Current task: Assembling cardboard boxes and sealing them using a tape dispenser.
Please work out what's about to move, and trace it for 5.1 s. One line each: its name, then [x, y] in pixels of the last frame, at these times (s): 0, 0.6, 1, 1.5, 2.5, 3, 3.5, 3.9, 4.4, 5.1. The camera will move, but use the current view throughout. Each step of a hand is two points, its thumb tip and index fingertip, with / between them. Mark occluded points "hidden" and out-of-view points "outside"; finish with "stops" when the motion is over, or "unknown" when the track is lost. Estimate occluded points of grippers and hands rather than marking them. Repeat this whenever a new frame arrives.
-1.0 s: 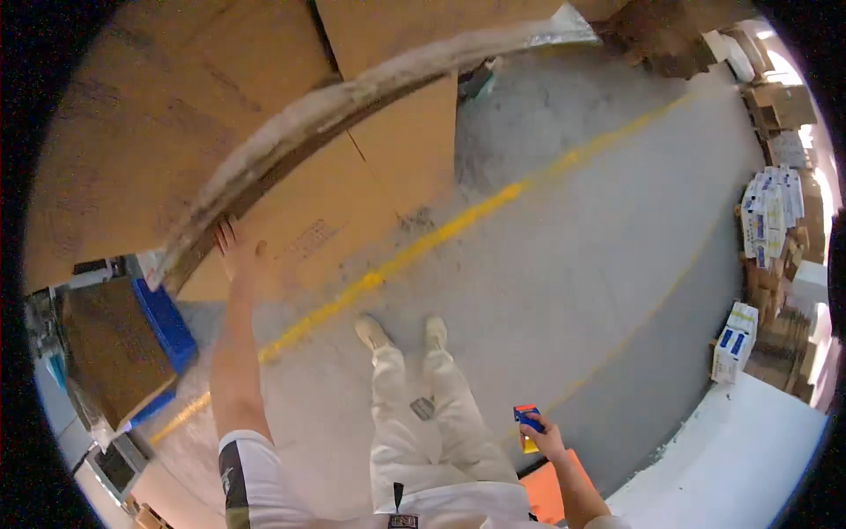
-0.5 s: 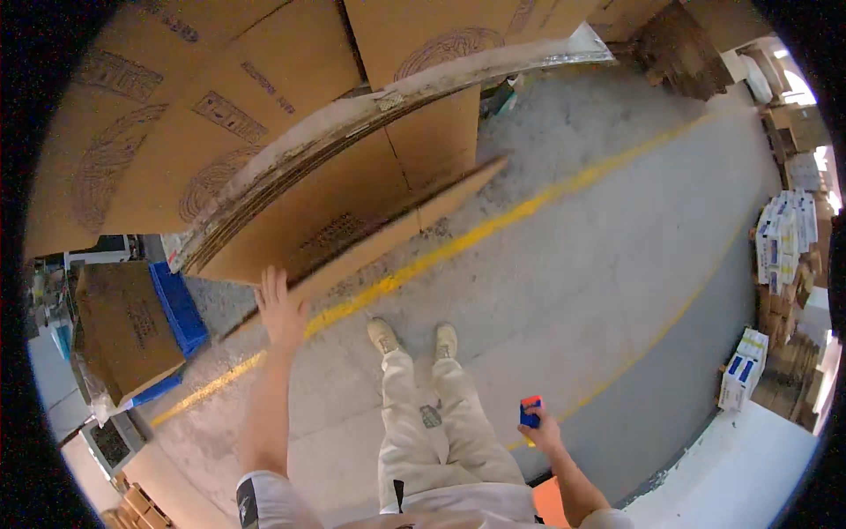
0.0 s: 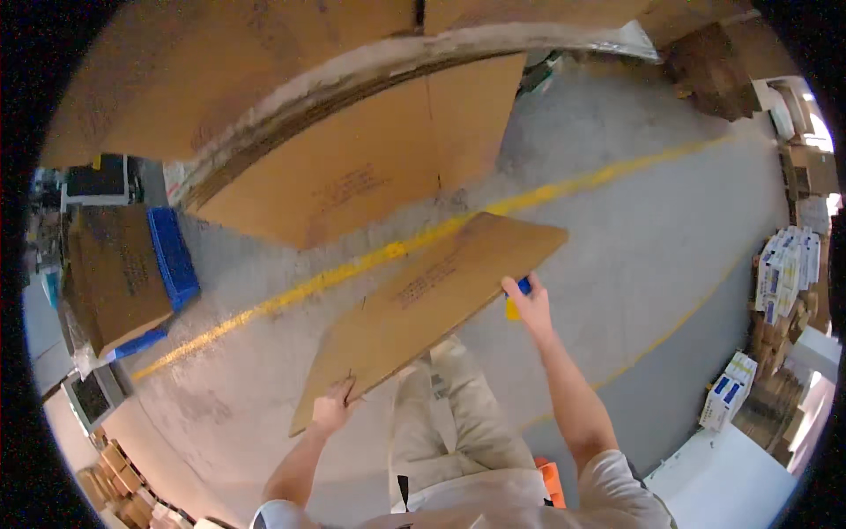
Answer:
brown cardboard box: [420, 302] [413, 321] [372, 341] [392, 322] [394, 309] [382, 312] [381, 317] [373, 320] [366, 320] [397, 302]
orange and blue tape dispenser: [517, 296] [544, 313] [510, 295] [522, 280] [510, 305] [509, 284] [517, 276] [498, 283] [398, 332] [381, 335]
left hand: [361, 401]/[354, 379] [326, 390]/[318, 378] [253, 366]/[258, 369] [331, 343]/[303, 325] [263, 312]/[225, 299] [303, 339]/[269, 343] [303, 341]/[273, 347] [336, 324]/[301, 329] [329, 327]/[299, 329] [317, 334]/[324, 335]
right hand: [512, 284]/[517, 276] [541, 295]/[543, 289] [502, 323]/[497, 300] [487, 304]/[512, 278] [488, 303]/[506, 297] [489, 302]/[504, 285] [490, 297]/[507, 285] [487, 308]/[494, 271] [428, 345]/[406, 315] [416, 342]/[379, 332]

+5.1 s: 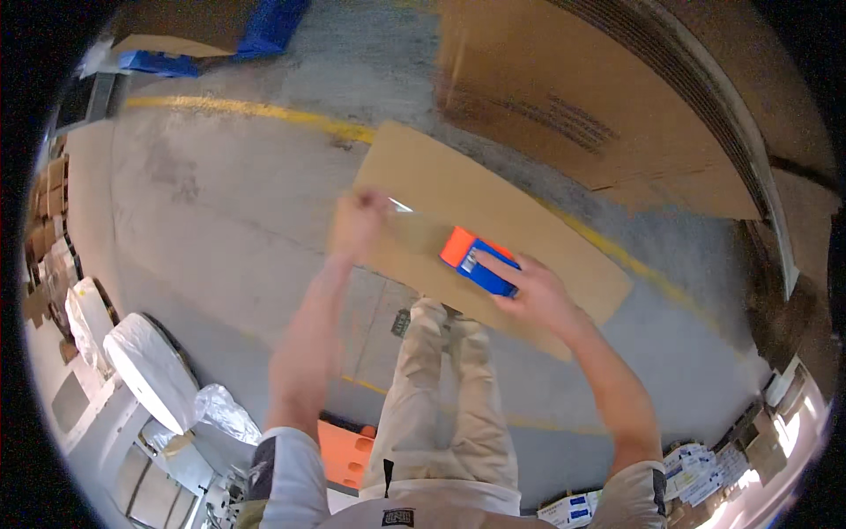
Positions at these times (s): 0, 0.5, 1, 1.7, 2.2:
brown cardboard box: [482, 235] [532, 273] [488, 255] [473, 249] [484, 247]
orange and blue tape dispenser: [478, 261] [509, 293] [565, 327] [597, 335] [599, 328]
left hand: [385, 196]/[389, 203] [404, 198]/[398, 197] [371, 187]/[365, 204] [496, 309]/[497, 265] [493, 296]/[494, 250]
right hand: [504, 298]/[484, 258] [527, 331]/[510, 291] [579, 361]/[568, 326] [610, 373]/[599, 335] [599, 357]/[597, 330]

